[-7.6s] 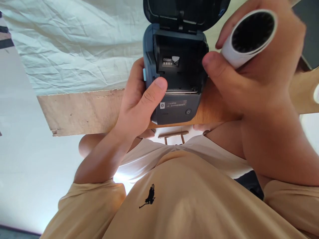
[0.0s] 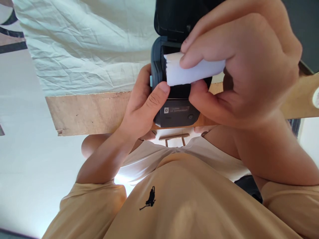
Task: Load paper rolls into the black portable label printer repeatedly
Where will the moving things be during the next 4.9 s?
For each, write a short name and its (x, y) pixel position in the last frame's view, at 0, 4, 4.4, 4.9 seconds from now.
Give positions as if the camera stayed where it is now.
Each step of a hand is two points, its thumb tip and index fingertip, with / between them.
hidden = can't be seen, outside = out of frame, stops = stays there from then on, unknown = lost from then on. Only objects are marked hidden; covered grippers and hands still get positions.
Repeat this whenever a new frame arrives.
white paper roll with narrow core: (193, 68) (187, 77) (189, 78) (186, 76)
left hand: (171, 80)/(170, 72) (183, 87)/(169, 75) (189, 83)/(171, 75) (188, 84)/(170, 73)
right hand: (196, 55)/(174, 68) (201, 82)/(176, 81) (203, 81)/(180, 77) (205, 65)/(187, 79)

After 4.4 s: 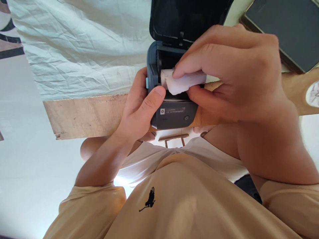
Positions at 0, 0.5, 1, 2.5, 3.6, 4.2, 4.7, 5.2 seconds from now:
black portable label printer: (175, 80) (175, 79) hidden (176, 80) (172, 76) (170, 90) (173, 89) (172, 95)
white paper roll with narrow core: (182, 80) (178, 79) (173, 85) (178, 114) (171, 103) (171, 99) (175, 91) (176, 99)
right hand: (196, 82)/(173, 80) (195, 68)/(180, 82) (187, 89)/(178, 97) (185, 88)/(229, 109) (172, 79)/(201, 105) (173, 69)/(204, 105) unknown

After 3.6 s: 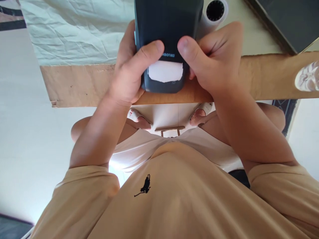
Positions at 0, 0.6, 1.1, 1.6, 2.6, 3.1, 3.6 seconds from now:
black portable label printer: (167, 39) (165, 57) (169, 62) (166, 63) (163, 39) (162, 36) (160, 35)
white paper roll with narrow core: (165, 71) (165, 69) (171, 64) (170, 69) (165, 78) (161, 76) (158, 76)
left hand: (156, 80)/(159, 37) (110, 11)/(151, 21) (143, 35)/(159, 27) (146, 38)/(159, 37) outside (132, 3)/(149, 9) unknown
right hand: (167, 45)/(194, 77) (168, 30)/(196, 75) unknown

